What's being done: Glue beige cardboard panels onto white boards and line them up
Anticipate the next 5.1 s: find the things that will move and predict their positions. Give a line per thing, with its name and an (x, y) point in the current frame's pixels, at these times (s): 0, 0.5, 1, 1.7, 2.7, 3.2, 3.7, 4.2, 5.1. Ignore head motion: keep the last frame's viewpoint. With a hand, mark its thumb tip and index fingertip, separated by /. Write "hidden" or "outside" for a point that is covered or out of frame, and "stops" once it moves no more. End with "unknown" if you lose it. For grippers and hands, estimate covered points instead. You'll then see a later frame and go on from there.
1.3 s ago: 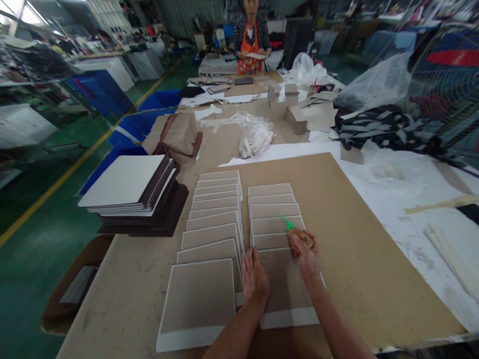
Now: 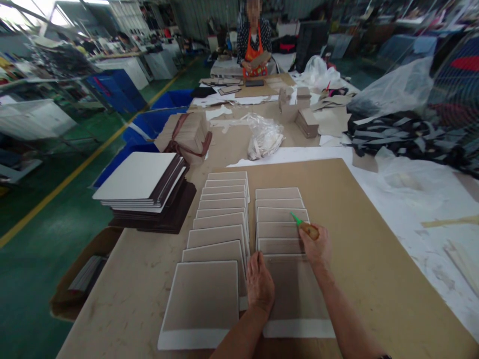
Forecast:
glue bottle with green nozzle: (308, 229) (279, 227) (284, 228) (311, 216) (274, 213) (282, 216) (307, 202) (298, 200) (282, 200)
right hand: (303, 226)/(309, 225) (275, 226)/(282, 223) (279, 226)/(286, 223) (310, 213)/(315, 213) (269, 212)/(275, 210) (280, 215)/(283, 212) (305, 199)/(308, 199) (296, 198)/(301, 198) (279, 199)/(284, 197)

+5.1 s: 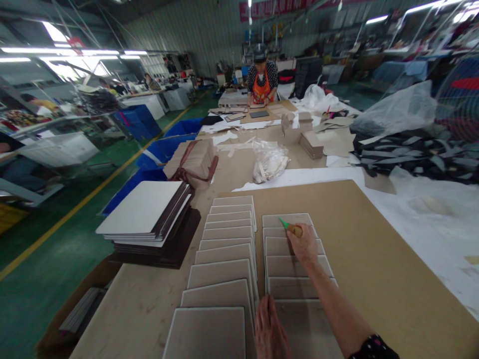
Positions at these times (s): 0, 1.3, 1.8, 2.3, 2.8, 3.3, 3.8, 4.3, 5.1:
glue bottle with green nozzle: (293, 229) (322, 263) outside outside outside outside outside (254, 332) (198, 336)
left hand: (267, 323)/(270, 298) (278, 331)/(277, 301) outside outside outside outside outside stops
right hand: (289, 227)/(294, 225) (316, 264)/(325, 257) outside outside outside/(206, 353) outside outside/(203, 353) (245, 335)/(263, 324) (194, 341)/(202, 325)

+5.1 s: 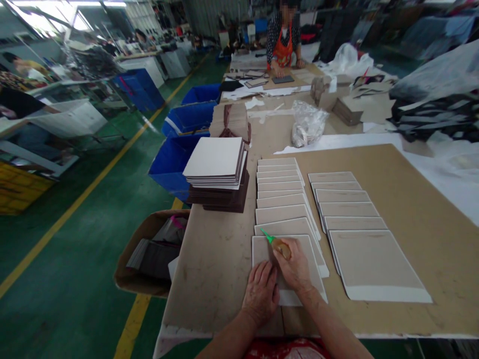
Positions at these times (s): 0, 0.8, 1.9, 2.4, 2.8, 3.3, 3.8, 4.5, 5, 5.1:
glue bottle with green nozzle: (280, 247) (318, 229) (280, 228) (283, 231) (311, 220) (310, 213) (275, 215) (284, 215) (325, 209) (328, 213)
left hand: (274, 287)/(278, 268) (271, 284)/(276, 269) (273, 285)/(276, 268) (276, 286)/(276, 268) (273, 283)/(276, 268) (268, 280)/(274, 269) (268, 282)/(274, 269) unknown
right hand: (278, 250)/(280, 242) (311, 229)/(320, 225) (277, 230)/(280, 224) (280, 232)/(285, 227) (307, 217)/(311, 216) (305, 211)/(311, 210) (273, 216)/(277, 211) (281, 214)/(286, 211) (325, 206)/(330, 205) (330, 209)/(332, 209)

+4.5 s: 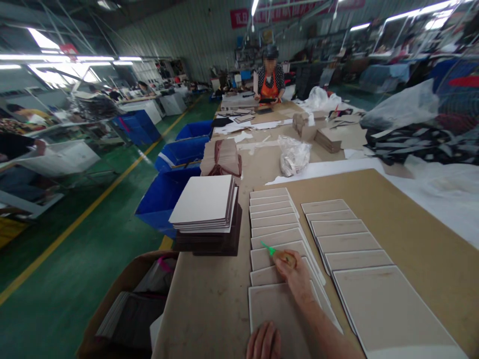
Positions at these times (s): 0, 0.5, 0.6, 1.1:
glue bottle with green nozzle: (283, 257) (325, 246) (329, 250) (325, 251)
right hand: (279, 257)/(284, 251) (325, 242)/(330, 241) (331, 246)/(333, 245) (331, 248)/(331, 246)

